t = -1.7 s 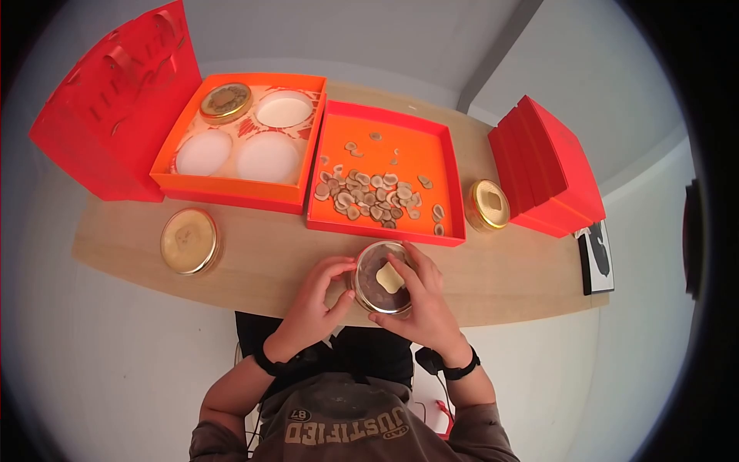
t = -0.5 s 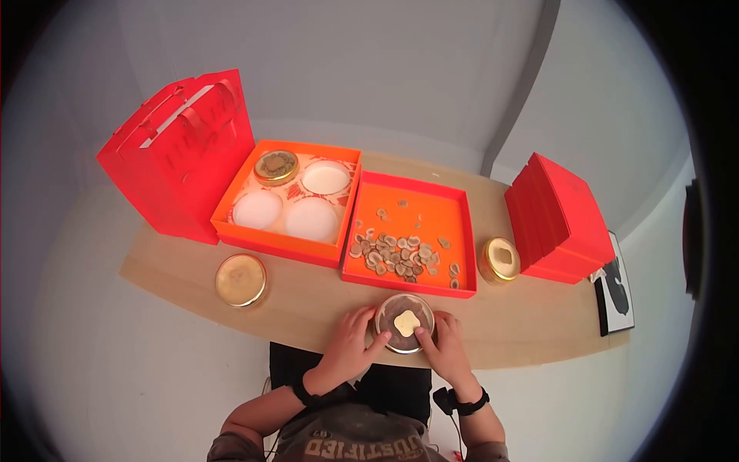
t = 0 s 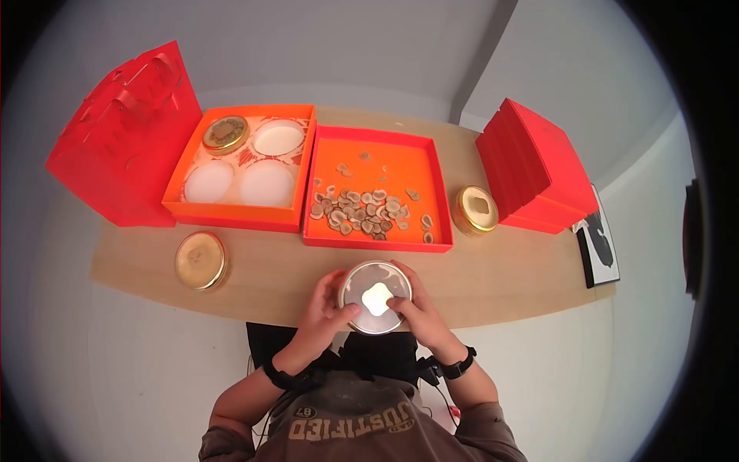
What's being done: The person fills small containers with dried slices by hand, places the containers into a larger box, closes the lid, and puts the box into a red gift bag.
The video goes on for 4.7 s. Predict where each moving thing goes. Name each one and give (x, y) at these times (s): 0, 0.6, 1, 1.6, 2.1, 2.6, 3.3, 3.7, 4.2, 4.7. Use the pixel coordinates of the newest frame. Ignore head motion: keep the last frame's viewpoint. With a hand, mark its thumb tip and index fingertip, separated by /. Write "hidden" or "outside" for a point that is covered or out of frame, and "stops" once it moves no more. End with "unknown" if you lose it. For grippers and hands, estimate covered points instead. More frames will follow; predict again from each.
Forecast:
lidded round jar of dark slices: (375, 297) (361, 290) (354, 275) (357, 318) (353, 267) (273, 113) (281, 125) (282, 115) (275, 123) (277, 124)
left hand: (355, 303)/(343, 270) (332, 279)/(336, 260) (351, 294)/(327, 252) (333, 284)/(347, 278) (343, 281)/(324, 240) (273, 114)/(248, 105) (276, 119)/(264, 124) (259, 114)/(262, 122) (259, 118)/(254, 122) (261, 121)/(254, 123)
right hand: (389, 293)/(391, 266) (376, 286)/(380, 254) (371, 294)/(380, 251) (378, 306)/(369, 274) (385, 254)/(375, 227) (478, 191)/(458, 182) (459, 199)/(447, 193) stops

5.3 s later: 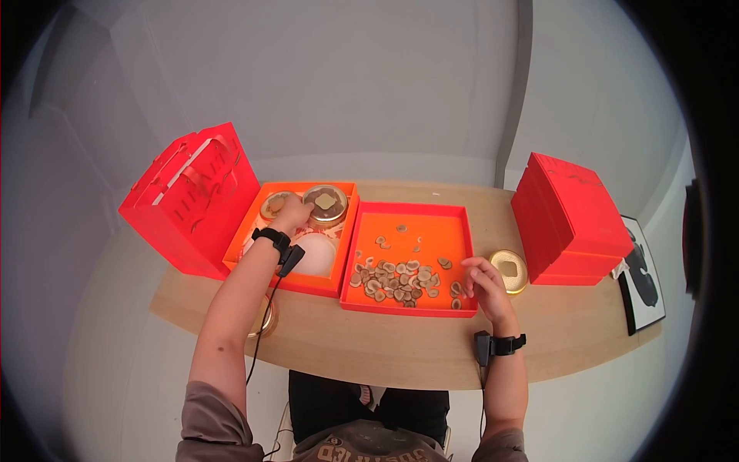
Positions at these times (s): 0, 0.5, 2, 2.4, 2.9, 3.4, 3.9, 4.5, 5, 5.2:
round jar with gold foil lining: (264, 316) (264, 316) (264, 316) (264, 316) (263, 313) (368, 355) (402, 350) stops
clear gold-rimmed lid with label: (263, 314) (263, 314) (263, 314) (263, 314) (260, 312) (359, 351) (394, 345) stops
left hand: (313, 201)/(308, 202) (317, 212)/(309, 203) (325, 215)/(321, 198) (264, 293)/(257, 258) (275, 335)/(260, 293) (359, 389)/(363, 325) (403, 381)/(402, 322) (408, 378)/(399, 322) unknown
right hand: (472, 270)/(463, 264) (472, 270)/(462, 264) (470, 270)/(462, 265) (472, 268)/(462, 264) (475, 269)/(465, 263) (395, 344)/(381, 326) (428, 331)/(394, 321) (428, 331)/(394, 321) stops

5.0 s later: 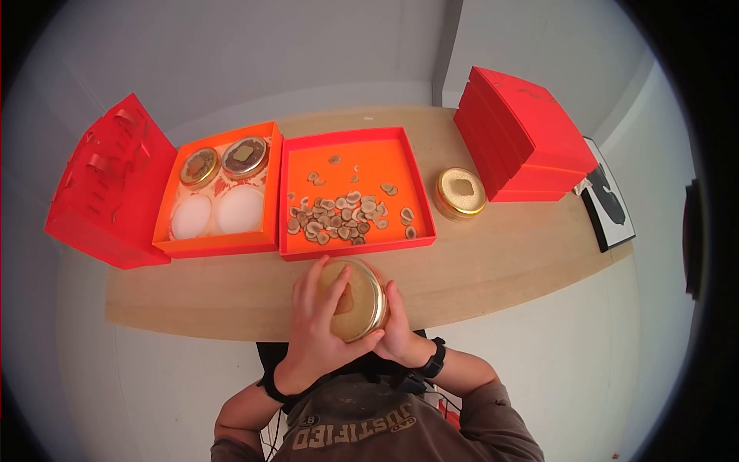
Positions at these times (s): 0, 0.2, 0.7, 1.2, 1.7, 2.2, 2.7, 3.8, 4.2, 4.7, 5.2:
round jar with gold foil lining: (358, 301) (357, 297) (358, 282) (360, 272) (363, 270) (371, 266) (362, 206) (299, 176) (305, 179) (311, 185) (316, 191)
clear gold-rimmed lid with label: (346, 296) (345, 295) (326, 281) (247, 286) (228, 287) stops
right hand: (388, 276)/(347, 267) (388, 278)/(348, 263) (397, 263)/(352, 251) (408, 251)/(362, 247) (399, 256)/(373, 244) (391, 267)/(385, 237) (394, 204)/(382, 178) (376, 268)/(363, 260) (374, 241)/(359, 208) (378, 236)/(365, 225) (376, 202)/(371, 198)

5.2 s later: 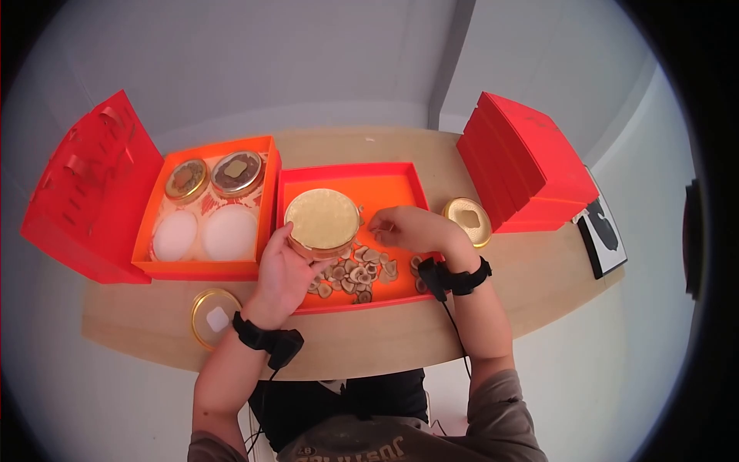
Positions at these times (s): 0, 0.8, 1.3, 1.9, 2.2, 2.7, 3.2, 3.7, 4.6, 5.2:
round jar with gold foil lining: (322, 222) (333, 231) (313, 218) (311, 217) (325, 226) (339, 234) (330, 228) (321, 222) (345, 224) (461, 245)
round dried slice: (380, 231) (339, 227) (318, 216) (315, 214) (329, 223) (343, 232) (334, 225) (324, 219) hidden hidden
small bunch of dried slices: hidden hidden hidden (370, 237) (375, 223) (360, 212) (356, 241) (334, 224) (355, 227) (471, 250)
left hand: (290, 221)/(315, 214) (300, 227)/(328, 220) (281, 221)/(301, 208) (278, 220)/(301, 207) (292, 223)/(315, 215) (304, 226)/(330, 221) unknown
right hand: (381, 233)/(375, 228) (360, 222)/(354, 208) (365, 286)/(346, 266) (375, 243)/(371, 237) (382, 222)/(379, 221) (369, 216)/(363, 211) (358, 221)/(355, 212) (378, 210)/(377, 205) (380, 207)/(372, 215) (496, 235)/(481, 242)

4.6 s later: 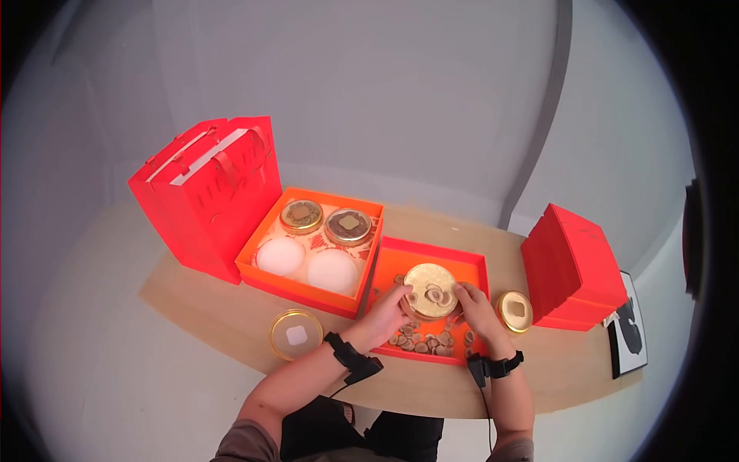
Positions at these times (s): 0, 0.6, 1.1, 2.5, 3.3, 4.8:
round jar with gold foil lining: (430, 291) (507, 324) (520, 365) (513, 367) (514, 366) (517, 357)
round jar of green pellets: (301, 217) (305, 215) (308, 214) (305, 214) (310, 196) (405, 394)
clear gold-rimmed lid with label: (301, 213) (305, 211) (308, 210) (306, 208) (310, 191) (405, 391)
small bunch of dried slices: (436, 295) (514, 331) (527, 368) (521, 370) (521, 369) (522, 364)
left hand: (409, 285)/(422, 285) (331, 203)/(314, 185) (317, 229)/(300, 203) (318, 226)/(301, 192) (317, 215)/(310, 172) (389, 415)/(430, 380)
right hand: (459, 284)/(449, 289) (535, 321)/(523, 326) (547, 361)/(537, 363) (538, 360)/(527, 365) (537, 358)/(528, 365) (411, 422)/(429, 378)

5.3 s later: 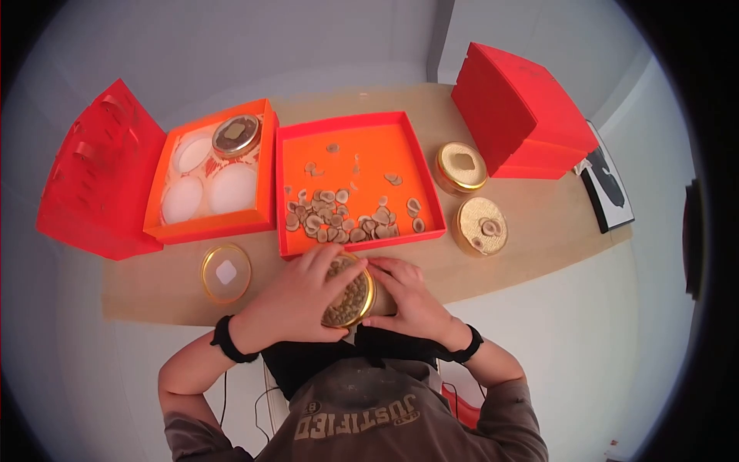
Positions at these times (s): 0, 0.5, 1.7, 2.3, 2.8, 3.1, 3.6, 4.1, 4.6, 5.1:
round jar of green pellets: (351, 296) (336, 289) stops
clear gold-rimmed lid with label: (342, 290) (234, 278) (249, 291) stops
left hand: (341, 329)/(362, 262) (220, 309)/(225, 244) (227, 323)/(236, 258) stops
right hand: (368, 324)/(371, 268) (391, 285)/(384, 251) (325, 236)/(320, 224) (362, 180)/(358, 177) (380, 224)/(360, 201) (375, 217)/(364, 209) (378, 204)/(386, 206) (335, 191)/(337, 197) (342, 243)/(335, 243) (330, 258)/(323, 252)

